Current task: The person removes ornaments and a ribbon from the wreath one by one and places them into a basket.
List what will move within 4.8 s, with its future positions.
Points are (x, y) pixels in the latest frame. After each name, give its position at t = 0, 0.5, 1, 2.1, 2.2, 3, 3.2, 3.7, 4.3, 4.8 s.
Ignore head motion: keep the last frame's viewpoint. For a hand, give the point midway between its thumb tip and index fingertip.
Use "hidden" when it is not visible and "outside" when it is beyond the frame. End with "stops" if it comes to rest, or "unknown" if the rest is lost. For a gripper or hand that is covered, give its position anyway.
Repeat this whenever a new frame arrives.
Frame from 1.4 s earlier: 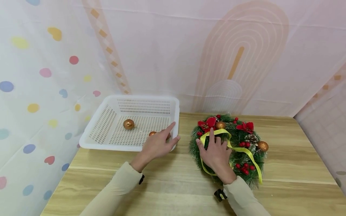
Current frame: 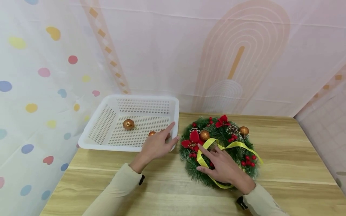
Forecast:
copper ball ornament: (205, 136) (205, 135) (205, 135) (206, 129) (206, 129) (209, 131) (211, 133) (216, 135) (219, 135) (213, 132)
left hand: (170, 129) (180, 132) (200, 131) (201, 125) (201, 125) (204, 124) (207, 126) (211, 129) (213, 128) (208, 125)

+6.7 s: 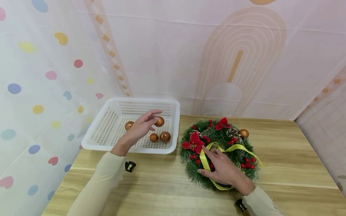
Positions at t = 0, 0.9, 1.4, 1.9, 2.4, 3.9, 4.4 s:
copper ball ornament: (159, 122) (127, 145) stops
copper ball ornament: (244, 134) (244, 134) (244, 134) (241, 129) (241, 128) (234, 124) (223, 120)
yellow ribbon: (221, 149) (221, 149) (222, 150) (224, 148) (232, 146) (233, 141) (232, 133)
left hand: (153, 115) (167, 124) (172, 127) stops
right hand: (191, 157) (191, 157) (192, 159) (200, 164) (195, 153) (186, 146) (194, 158)

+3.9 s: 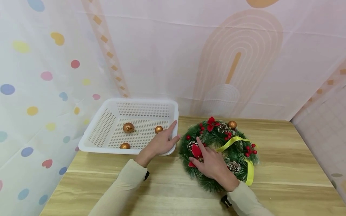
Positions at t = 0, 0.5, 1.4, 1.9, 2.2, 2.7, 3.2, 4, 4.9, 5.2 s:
green Christmas wreath: (218, 155) (219, 156) (225, 154) (225, 154) (222, 154) (218, 154) (217, 157) stops
copper ball ornament: (232, 125) (221, 120) (217, 120) (216, 120) (209, 120) (197, 125) (190, 132) (191, 132) (193, 132) (192, 130)
yellow ribbon: (231, 142) (230, 133) (233, 127) (233, 126) (223, 134) (215, 141) (212, 146) stops
left hand: (171, 127) (170, 128) (171, 127) (170, 127) (170, 127) (171, 127) (170, 127) (187, 125) stops
right hand: (185, 146) (193, 158) (196, 143) (193, 142) (189, 147) (189, 157) (194, 166) stops

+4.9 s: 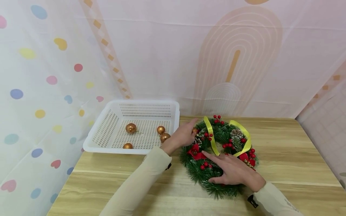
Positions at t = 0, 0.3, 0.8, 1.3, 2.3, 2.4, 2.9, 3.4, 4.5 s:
copper ball ornament: (194, 131) (193, 129) (198, 127) (194, 134) (194, 135) (193, 135) (195, 133) (199, 135) (207, 128)
left hand: (189, 125) (190, 125) (194, 124) (189, 135) (188, 137) (187, 137) (192, 135) (195, 137) (204, 128)

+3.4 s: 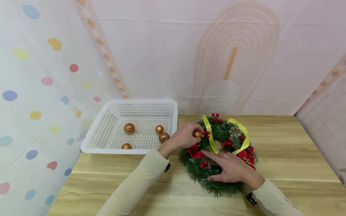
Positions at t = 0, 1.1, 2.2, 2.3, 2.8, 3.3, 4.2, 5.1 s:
copper ball ornament: (197, 134) (205, 126) (198, 122) (195, 122) (174, 118) (157, 121) (151, 131) (141, 147)
left hand: (194, 136) (202, 127) (195, 122) (192, 121) (170, 117) (154, 119) (146, 126) (176, 129)

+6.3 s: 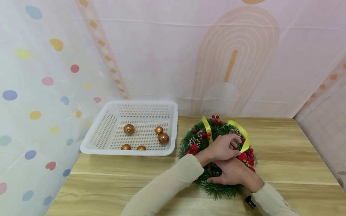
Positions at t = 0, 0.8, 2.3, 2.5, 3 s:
yellow ribbon: (210, 136) (210, 136) (213, 143) (213, 143) (209, 136)
left hand: (232, 147) (232, 144) (198, 118) (195, 115) (179, 104)

